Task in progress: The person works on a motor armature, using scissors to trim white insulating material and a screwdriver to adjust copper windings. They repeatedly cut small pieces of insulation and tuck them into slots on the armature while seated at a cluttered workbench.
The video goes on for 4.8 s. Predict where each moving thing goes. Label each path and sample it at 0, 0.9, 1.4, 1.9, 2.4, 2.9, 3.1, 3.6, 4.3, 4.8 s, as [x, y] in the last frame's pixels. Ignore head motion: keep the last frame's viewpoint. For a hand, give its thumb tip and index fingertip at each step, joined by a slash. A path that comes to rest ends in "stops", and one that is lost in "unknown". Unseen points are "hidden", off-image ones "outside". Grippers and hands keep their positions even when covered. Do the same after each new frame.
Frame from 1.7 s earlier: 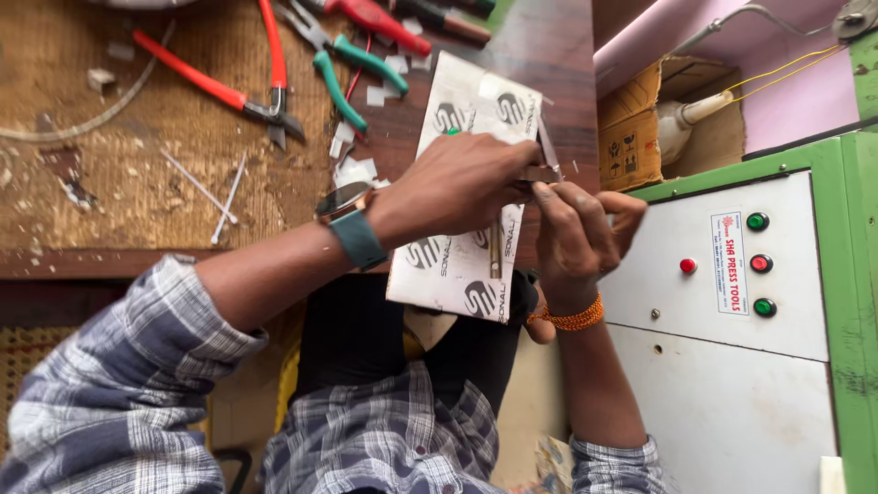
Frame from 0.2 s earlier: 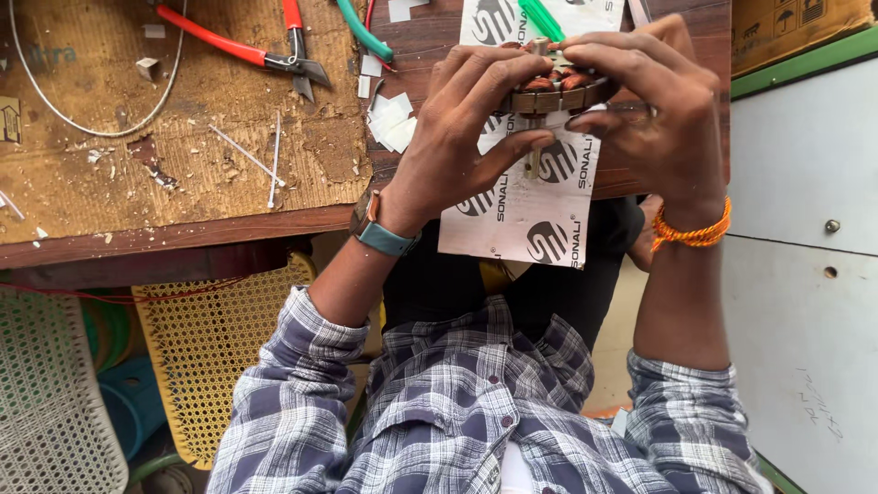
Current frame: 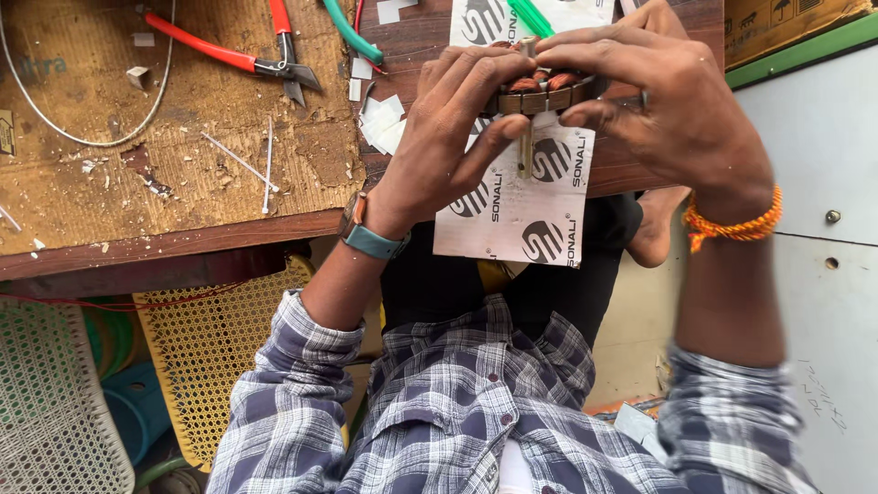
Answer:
motor armature with copper windings: [539, 89] [551, 103] [555, 91] [554, 89] [547, 85] [546, 78] [554, 77] [541, 84] [550, 101] [550, 95]
left hand: [533, 130]/[529, 62] [556, 142]/[551, 59] [554, 130]/[549, 70] [559, 126]/[541, 69] [558, 126]/[534, 68] [563, 127]/[535, 68] [566, 130]/[552, 67] [549, 131]/[545, 63] [551, 140]/[549, 55] [557, 129]/[544, 64]
right hand: [558, 123]/[549, 56] [547, 138]/[574, 64] [555, 134]/[576, 60] [554, 132]/[574, 59] [554, 129]/[567, 56] [556, 122]/[570, 45] [564, 128]/[582, 46] [576, 122]/[552, 56] [557, 132]/[564, 66] [559, 123]/[569, 58]

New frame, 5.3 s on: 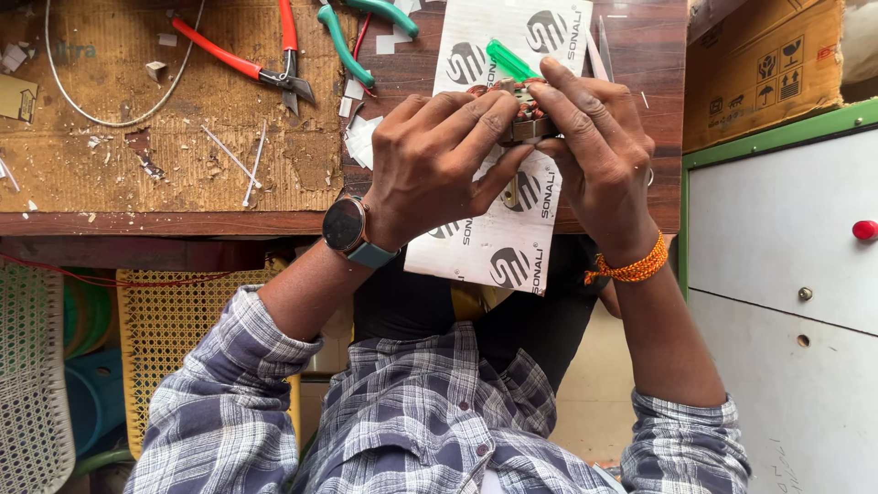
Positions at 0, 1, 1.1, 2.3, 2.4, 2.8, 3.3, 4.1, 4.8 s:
motor armature with copper windings: [523, 117] [511, 108] [507, 106] [514, 121] [514, 122] [513, 116] [517, 113] [518, 133] [518, 133]
left hand: [525, 149]/[508, 97] [524, 143]/[535, 105] [518, 147]/[528, 106] [517, 164]/[511, 112] [516, 162]/[515, 116] [518, 156]/[523, 116] [518, 151]/[526, 100] [372, 171]/[329, 145] [320, 142]/[312, 117]
right hand: [526, 140]/[538, 84] [530, 138]/[547, 88] [524, 139]/[542, 88] [546, 150]/[550, 112] [544, 150]/[549, 114] [542, 149]/[548, 112] [547, 144]/[550, 100] [587, 216]/[585, 203] [659, 208]/[654, 197]

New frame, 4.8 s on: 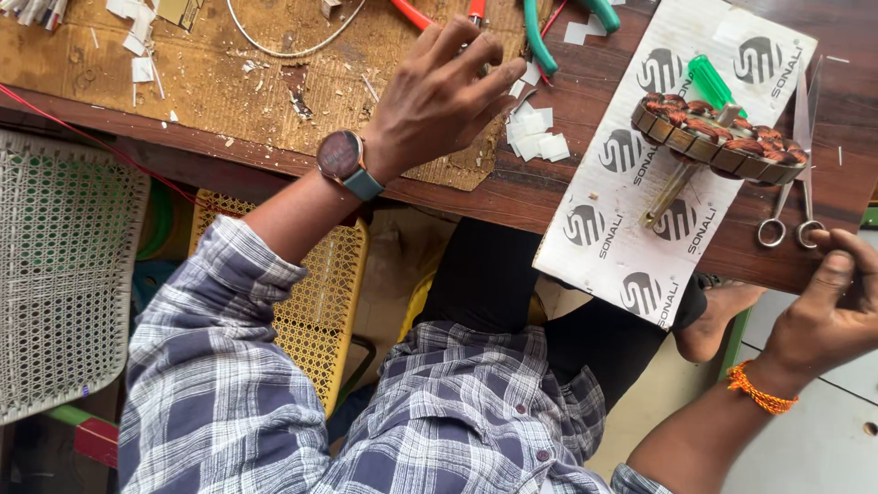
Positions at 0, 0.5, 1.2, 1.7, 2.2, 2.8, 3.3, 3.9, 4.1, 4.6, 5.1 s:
steel scissors: [800, 165] [800, 165] [800, 165] [800, 165] [792, 168] [813, 315] [817, 320] [666, 270] [656, 253] [665, 264] [662, 271]
small white insulation piece: hidden hidden hidden hidden [569, 102] [599, 183] [686, 276] [679, 218] [661, 217] [672, 214] [667, 213]
left hand: [503, 92]/[509, 65] [540, 181]/[523, 171] [553, 138]/[560, 122] [552, 135]/[545, 121] [562, 111]/[554, 111] [594, 186]/[597, 186] [684, 282]/[678, 276] [665, 213]/[676, 196] [657, 209]/[663, 197] [669, 200]/[672, 195] [669, 199]/[664, 198]
right hand: [842, 249]/[834, 237] [831, 256]/[817, 247] [801, 222]/[860, 195] [799, 236]/[818, 216] [780, 242]/[819, 219] [768, 312]/[812, 275] [699, 278]/[735, 265] [631, 338]/[633, 264] [623, 362]/[615, 286] [623, 370]/[617, 303] [615, 360]/[621, 335]

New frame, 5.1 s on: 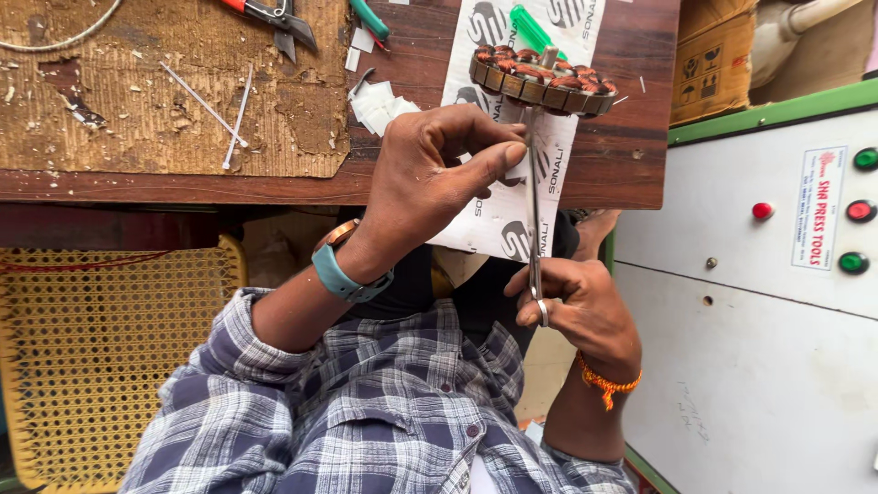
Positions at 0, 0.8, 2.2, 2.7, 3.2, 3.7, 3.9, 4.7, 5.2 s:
steel scissors: [534, 220] [694, 184] [524, 203] [536, 235] [641, 108] [659, 102] stops
small white insulation piece: [519, 162] [559, 198] [515, 161] [510, 162] [444, 156] [486, 171] [503, 177] [569, 201] [561, 190]
left hand: [516, 148]/[513, 149] [545, 199]/[560, 179] [510, 148]/[510, 160] [507, 147]/[509, 152] [448, 167]/[447, 162] [499, 213]/[506, 199] [501, 211]/[518, 197] [555, 203]/[557, 197] [549, 189]/[548, 184]
right hand: [515, 316]/[516, 290] [565, 200]/[591, 178] [500, 314]/[486, 249] [514, 297]/[508, 260] [628, 160]/[649, 126] [515, 206]/[526, 189] [521, 205]/[534, 194] [567, 191]/[592, 197] [562, 183]/[574, 175]

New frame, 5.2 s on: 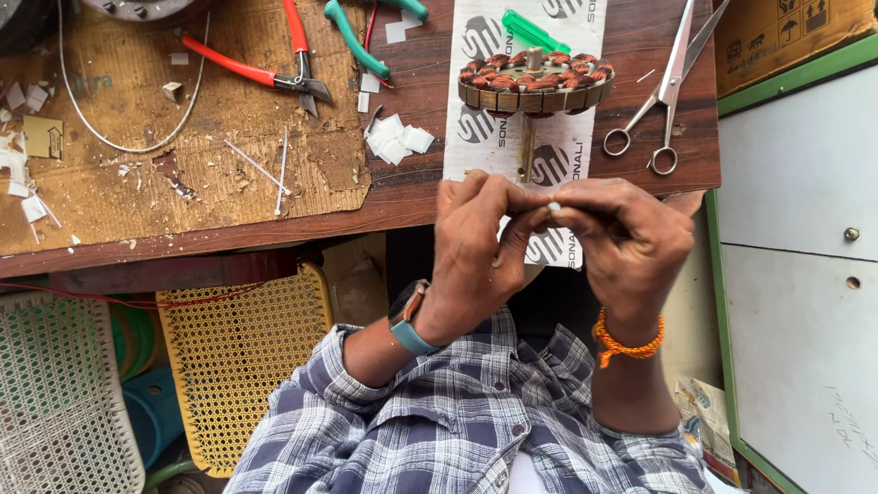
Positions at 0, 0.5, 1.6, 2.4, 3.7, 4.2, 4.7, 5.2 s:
small white insulation piece: [553, 209] [544, 214] hidden hidden [499, 201] hidden hidden hidden
left hand: [540, 209]/[534, 206] [545, 219]/[542, 199] [533, 234]/[531, 221] [522, 229]/[520, 217] [486, 242]/[468, 222] [443, 350]/[443, 345] [414, 371]/[414, 364] [385, 377]/[380, 365]
right hand: [554, 201]/[566, 191] [564, 210]/[560, 207] [541, 237]/[558, 233] [531, 232]/[545, 221] [520, 193]/[530, 168] [821, 264]/[842, 248] unknown

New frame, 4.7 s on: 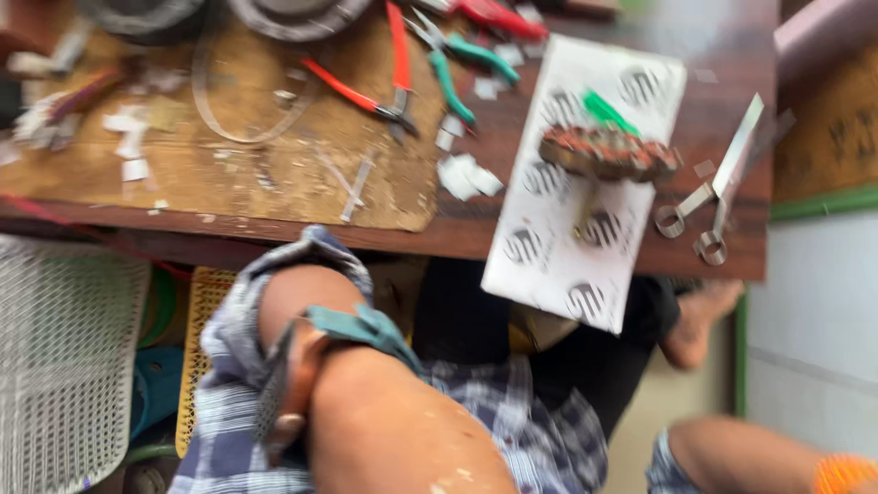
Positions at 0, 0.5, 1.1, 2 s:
left hand: [498, 404]/[508, 396] [484, 399]/[498, 384] [531, 363]/[558, 341] [606, 387]/[617, 356]

